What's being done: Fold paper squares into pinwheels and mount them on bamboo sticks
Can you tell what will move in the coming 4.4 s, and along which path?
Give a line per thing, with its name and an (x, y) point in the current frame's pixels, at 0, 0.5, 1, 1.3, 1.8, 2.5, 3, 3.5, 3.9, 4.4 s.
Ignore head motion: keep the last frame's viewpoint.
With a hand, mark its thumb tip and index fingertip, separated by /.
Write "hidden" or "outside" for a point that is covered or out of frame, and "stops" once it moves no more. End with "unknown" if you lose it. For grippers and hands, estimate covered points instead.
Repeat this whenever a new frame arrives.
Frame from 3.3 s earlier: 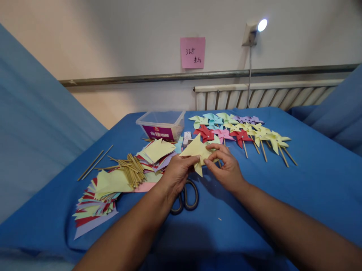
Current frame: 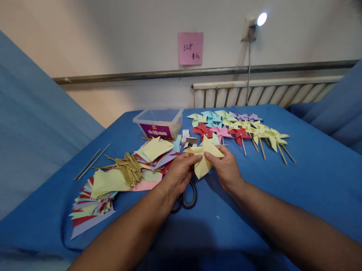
yellow paper pinwheel: (204, 154) (196, 151) (198, 151) (198, 153) (196, 157) (203, 169) (205, 154) (203, 156) (194, 152) (197, 152)
left hand: (204, 156)/(200, 157) (194, 150)/(193, 144) (198, 153)/(197, 149) (201, 155)/(198, 155) (202, 157)/(197, 159) (203, 171)/(200, 172) (206, 158)/(205, 154) (206, 158)/(205, 155) (195, 153)/(195, 146) (199, 156)/(198, 152)
right hand: (205, 153)/(209, 149) (204, 164)/(201, 148) (203, 159)/(204, 161) (205, 158)/(207, 162) (204, 159)/(205, 162) (203, 169)/(202, 157) (205, 152)/(210, 149) (204, 153)/(208, 150) (206, 164)/(200, 153) (203, 160)/(203, 163)

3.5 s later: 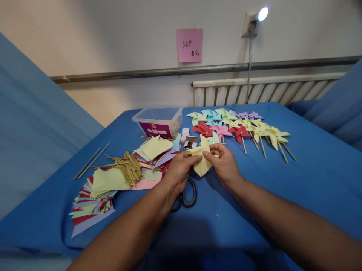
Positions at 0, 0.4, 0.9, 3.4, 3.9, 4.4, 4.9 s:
yellow paper pinwheel: (203, 154) (193, 151) (196, 151) (201, 158) (203, 154) (191, 147) (191, 147)
left hand: (205, 157)/(204, 154) (194, 152)/(194, 144) (199, 155)/(197, 151) unknown
right hand: (203, 152)/(207, 149) (206, 162)/(199, 151) (202, 158)/(203, 162) (202, 156)/(206, 150) (203, 153)/(208, 149) (207, 150)/(206, 149) (201, 161)/(201, 162)

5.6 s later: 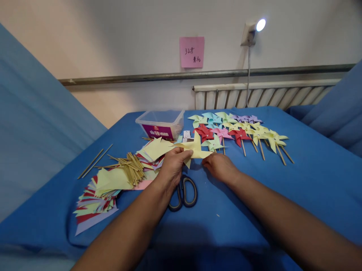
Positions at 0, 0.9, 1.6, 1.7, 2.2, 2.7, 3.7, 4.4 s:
yellow paper pinwheel: (194, 149) (198, 150) (200, 153) (200, 153) (200, 153) (201, 153) (204, 152) (206, 152)
left hand: (194, 152)/(190, 152) (198, 152)/(193, 153) (204, 155)/(198, 157) (204, 155)/(197, 158) (203, 155)/(198, 157) (203, 157)/(199, 157) stops
right hand: (206, 164)/(203, 165) (210, 151)/(211, 153) (205, 156)/(207, 158) (206, 156)/(207, 158) (206, 155)/(207, 157) (206, 156)/(206, 158) (203, 156)/(204, 154) (206, 155)/(205, 152)

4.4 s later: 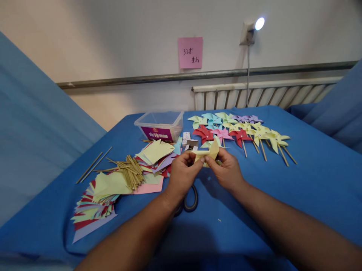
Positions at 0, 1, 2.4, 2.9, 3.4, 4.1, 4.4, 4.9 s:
yellow paper pinwheel: (206, 154) (177, 142) (132, 135) (135, 137) (143, 137) (161, 137) (174, 142) (174, 141)
bamboo stick: hidden hidden hidden hidden hidden (187, 170) (197, 162) (197, 157)
left hand: (206, 159)/(201, 160) (179, 141)/(176, 139) (135, 136)/(134, 137) (139, 137)/(138, 138) (146, 138)/(144, 138) (162, 137)/(158, 136) (174, 141)/(171, 138) (174, 140)/(173, 137)
right hand: (206, 158)/(205, 154) (213, 149)/(212, 149) unknown

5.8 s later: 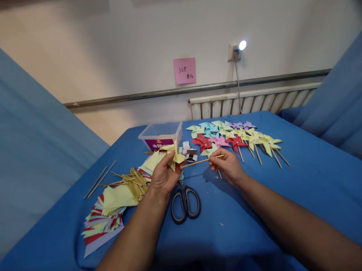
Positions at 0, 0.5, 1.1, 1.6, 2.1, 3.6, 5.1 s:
yellow paper pinwheel: (174, 154) (184, 157) (190, 160) (200, 165) (202, 167) (192, 159) (198, 161)
bamboo stick: (202, 161) (206, 159) (203, 172) (210, 186) (219, 181) (219, 177) (206, 187)
left hand: (177, 152)/(176, 151) (186, 156)/(185, 153) (191, 158)/(191, 154) (200, 164)/(199, 162) (203, 165)/(195, 159) (194, 160)/(192, 159) (200, 163)/(195, 164)
right hand: (210, 158)/(212, 158) (210, 157)/(214, 157) (209, 156)/(209, 161) (203, 163)/(202, 164) (202, 163)/(208, 166) (212, 153)/(208, 162) (199, 168)/(202, 174)

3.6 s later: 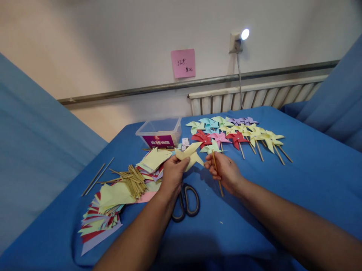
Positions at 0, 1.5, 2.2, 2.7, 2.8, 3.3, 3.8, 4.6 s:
yellow paper pinwheel: (190, 156) (196, 158) stops
bamboo stick: (218, 175) (204, 185) (203, 186) (204, 186) (204, 186) (204, 187) (203, 187) (202, 182)
left hand: (192, 158)/(190, 156) (198, 161)/(193, 161) (198, 161)/(191, 164) (198, 162)/(192, 163) (198, 162)/(192, 163) (198, 162)/(191, 163) (198, 163)/(192, 163) (198, 162)/(194, 159)
right hand: (211, 150)/(206, 160) (197, 165)/(201, 171) (196, 167)/(201, 171) stops

